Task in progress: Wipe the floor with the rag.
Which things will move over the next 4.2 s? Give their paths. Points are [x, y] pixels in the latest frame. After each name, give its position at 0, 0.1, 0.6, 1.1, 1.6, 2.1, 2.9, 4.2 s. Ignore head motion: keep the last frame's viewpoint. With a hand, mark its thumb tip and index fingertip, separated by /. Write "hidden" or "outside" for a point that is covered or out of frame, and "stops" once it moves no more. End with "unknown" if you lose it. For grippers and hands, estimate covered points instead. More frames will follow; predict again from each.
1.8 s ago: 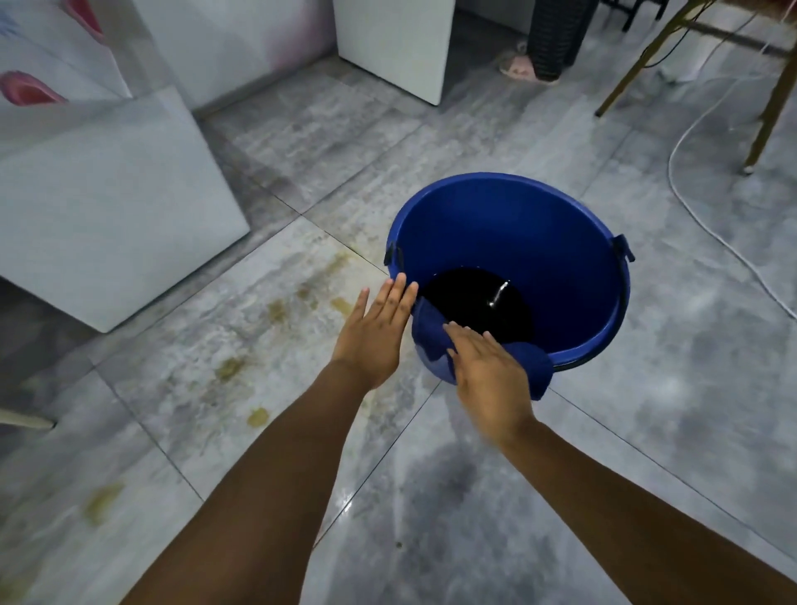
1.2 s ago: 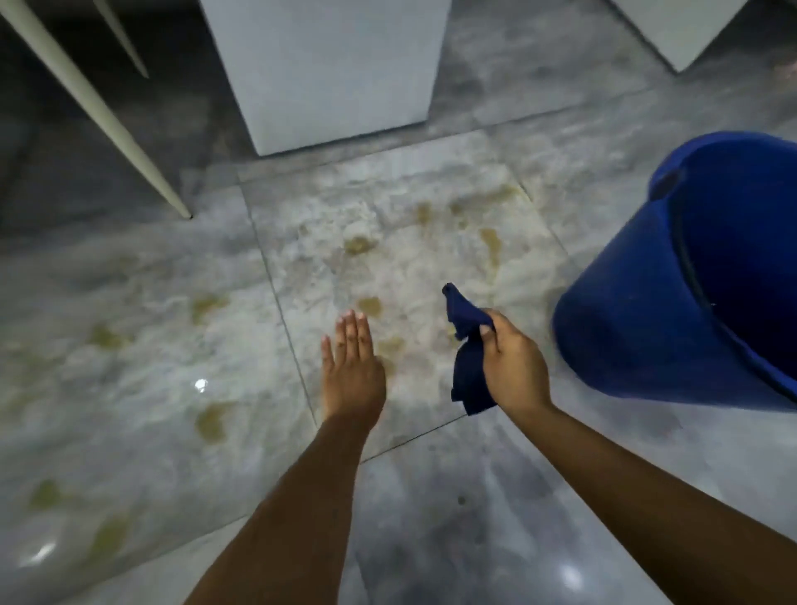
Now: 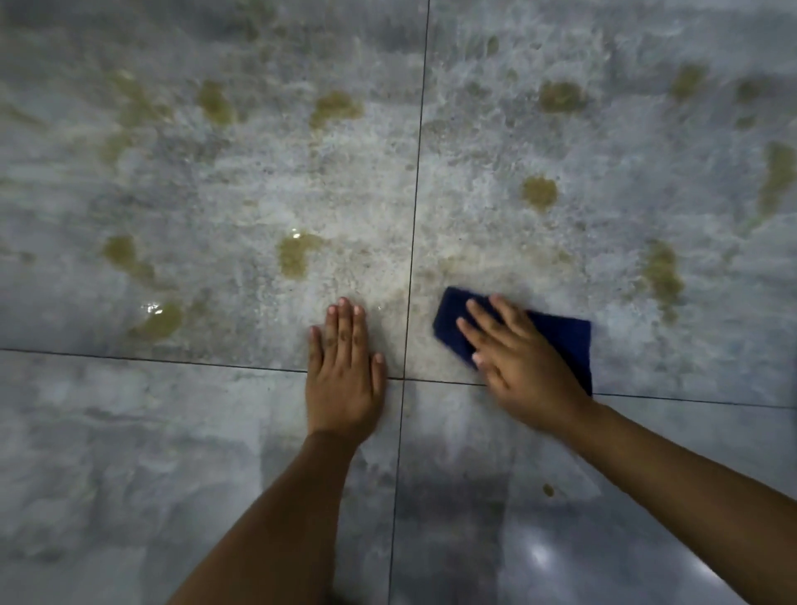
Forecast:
dark blue rag: [517, 339] [466, 353] [495, 344] [582, 443] [611, 411] [592, 350] [711, 272] [567, 236]
left hand: [374, 352]/[352, 307] [373, 352]/[353, 307] [372, 354]/[352, 307] [466, 312]/[447, 265] [500, 291]/[491, 243] [501, 289]/[492, 240] [506, 290]/[493, 240] [487, 252]/[465, 206]
right hand: [472, 352]/[460, 316] [428, 377]/[411, 344] [449, 354]/[445, 316] [534, 444]/[539, 398] [565, 401]/[575, 362] [551, 353]/[554, 315] [693, 284]/[713, 244] [536, 254]/[536, 219]

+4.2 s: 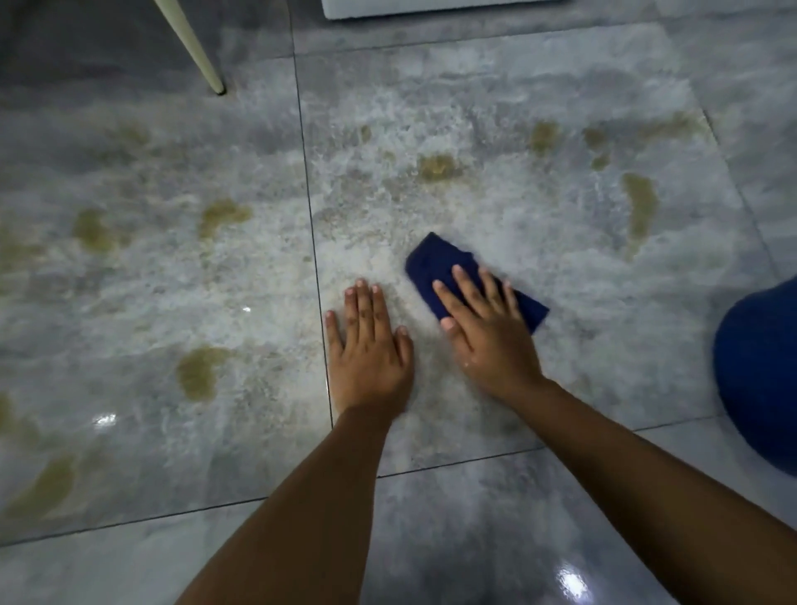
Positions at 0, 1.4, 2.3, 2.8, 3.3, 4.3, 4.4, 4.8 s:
dark blue rag: [471, 294] [583, 318] [577, 315] [620, 231] [653, 204] [678, 171] [636, 159] [711, 178]
left hand: [397, 327]/[367, 286] [487, 282]/[463, 234] [485, 271]/[458, 227] [505, 271]/[477, 226] [537, 217]/[509, 177] stops
right hand: [446, 318]/[439, 283] [543, 320]/[561, 288] [548, 309]/[564, 272] [587, 226]/[604, 195] [627, 193]/[647, 173] [658, 155]/[684, 141] [608, 152]/[631, 132] [689, 157]/[721, 150]

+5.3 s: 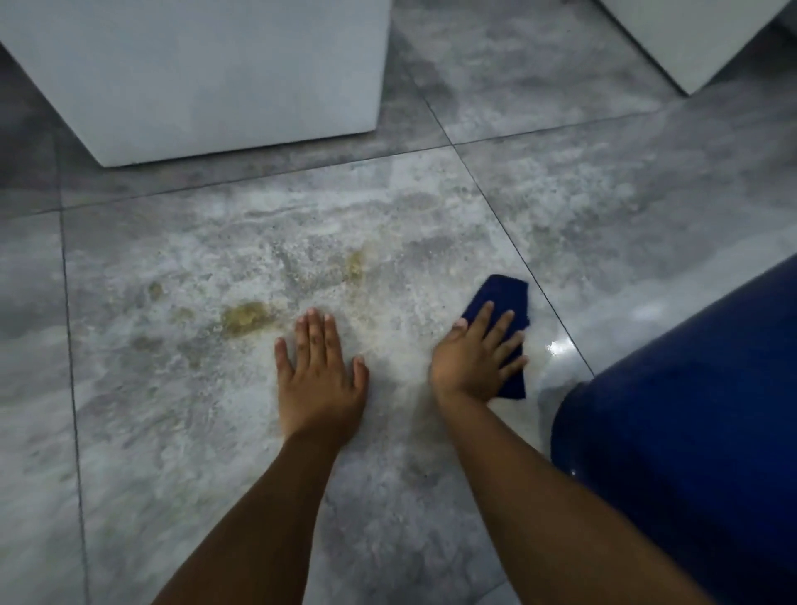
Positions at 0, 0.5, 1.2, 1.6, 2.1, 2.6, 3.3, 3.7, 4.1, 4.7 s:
dark blue rag: [494, 337] [459, 357] [360, 353] [275, 312] [323, 322] [381, 259] [396, 294] [467, 337] [530, 347] [485, 370]
left hand: [356, 355]/[320, 312] [346, 364]/[311, 321] [194, 422]/[123, 393] [196, 422]/[124, 390] [191, 422]/[121, 391] [253, 366]/[206, 325] stops
right hand: [466, 323]/[496, 305] [425, 354]/[450, 325] [328, 365]/[340, 325] [250, 327]/[245, 293] [288, 331]/[298, 293] [349, 256]/[364, 229] [365, 289]/[387, 261] [440, 322]/[469, 301] [505, 322]/[535, 311] [458, 353]/[492, 338]

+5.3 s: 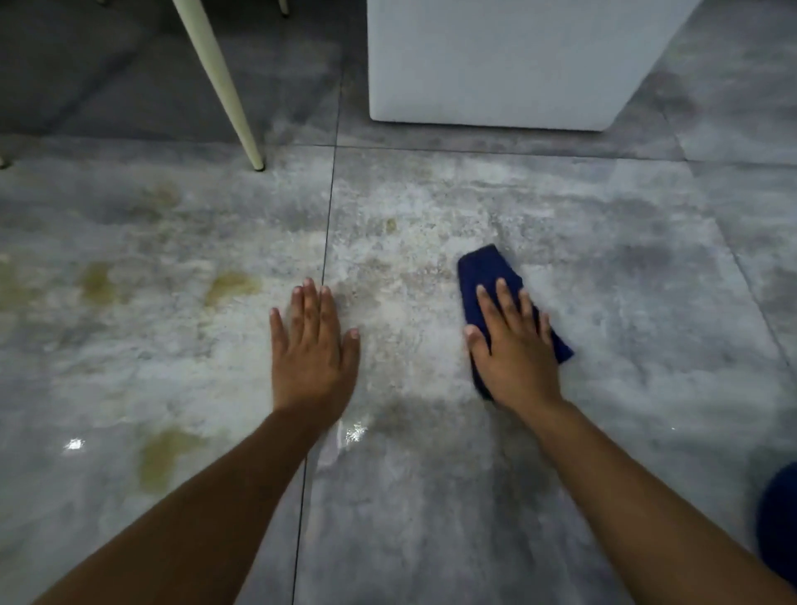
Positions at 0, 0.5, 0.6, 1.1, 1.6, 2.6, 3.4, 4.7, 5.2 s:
dark blue rag: [506, 322] [415, 264] [456, 249] [491, 226] [561, 256] [588, 489] [521, 513] outside outside
left hand: [350, 327]/[318, 285] [351, 315]/[320, 273] [352, 315]/[320, 274] [360, 317]/[320, 275] [360, 317]/[319, 275] [357, 421]/[331, 366] [359, 428]/[337, 372] [190, 575]/[153, 527] outside
right hand: [471, 324]/[484, 287] [393, 265]/[387, 235] [431, 249]/[430, 222] [465, 222]/[480, 198] [535, 244]/[558, 225] [555, 464]/[591, 440] [478, 502]/[515, 469] outside/[297, 589] outside

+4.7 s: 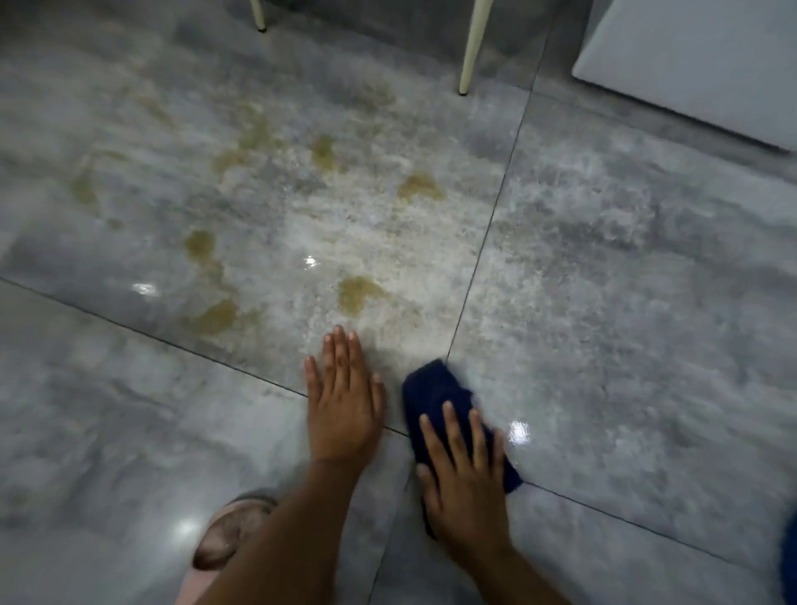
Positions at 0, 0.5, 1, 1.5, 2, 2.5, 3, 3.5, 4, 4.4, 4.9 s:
dark blue rag: [453, 440] [358, 420] [370, 351] [373, 346] [338, 326] [268, 341] [224, 317] [194, 279] [220, 337] [222, 326] [267, 315]
left hand: [371, 374]/[346, 338] [229, 402]/[184, 380] [235, 402]/[186, 379] [235, 401]/[184, 377] [236, 402]/[186, 379] [140, 346]/[85, 339] [142, 344]/[86, 334] [134, 348]/[84, 334] [123, 351]/[87, 332] [110, 377]/[65, 359] [111, 378]/[65, 361]
right hand: [425, 457]/[428, 416] [327, 453]/[326, 407] [338, 360]/[353, 322] [343, 363]/[351, 323] [309, 349]/[314, 308] [243, 369]/[236, 330] [202, 345]/[188, 311] [171, 302]/[159, 268] [195, 370]/[188, 331] [195, 348]/[193, 307] [235, 330]/[241, 290]

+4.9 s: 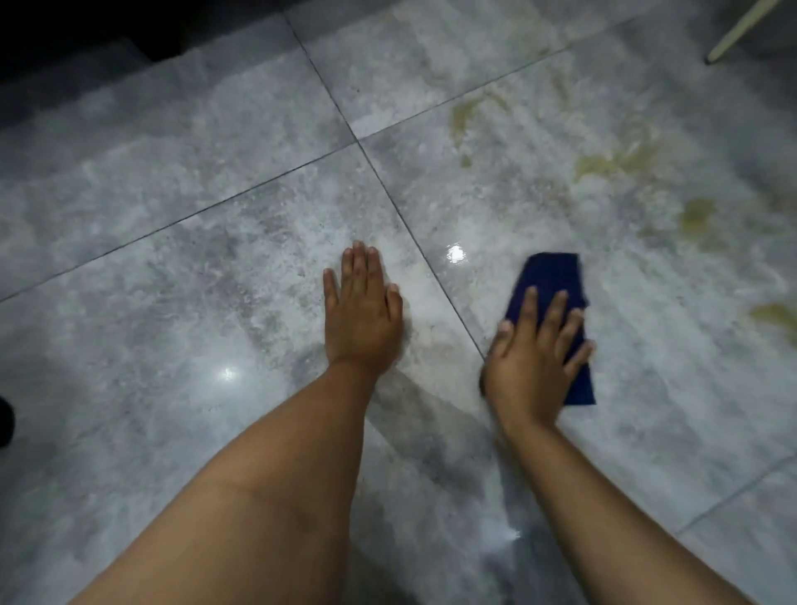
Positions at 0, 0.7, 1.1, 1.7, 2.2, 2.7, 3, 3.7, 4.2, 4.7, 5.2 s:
dark blue rag: [545, 332] [679, 381] [676, 338] [736, 362] [777, 406] [751, 324] [781, 344] [713, 228] [696, 212] [749, 183] outside
left hand: [387, 285]/[366, 247] [586, 304]/[561, 255] [587, 296]/[563, 244] [596, 298]/[574, 246] [626, 283]/[606, 231] [619, 284]/[604, 229] [615, 285]/[595, 234] [619, 279]/[600, 227] [625, 275]/[605, 220] stops
right hand: [509, 324]/[535, 292] [640, 372]/[670, 343] [644, 325]/[676, 304] [699, 341]/[731, 316] [737, 380]/[775, 366] [719, 300]/[761, 286] [751, 316]/outside [678, 218]/[697, 192] [666, 201]/[678, 172] [723, 167]/[746, 147] outside

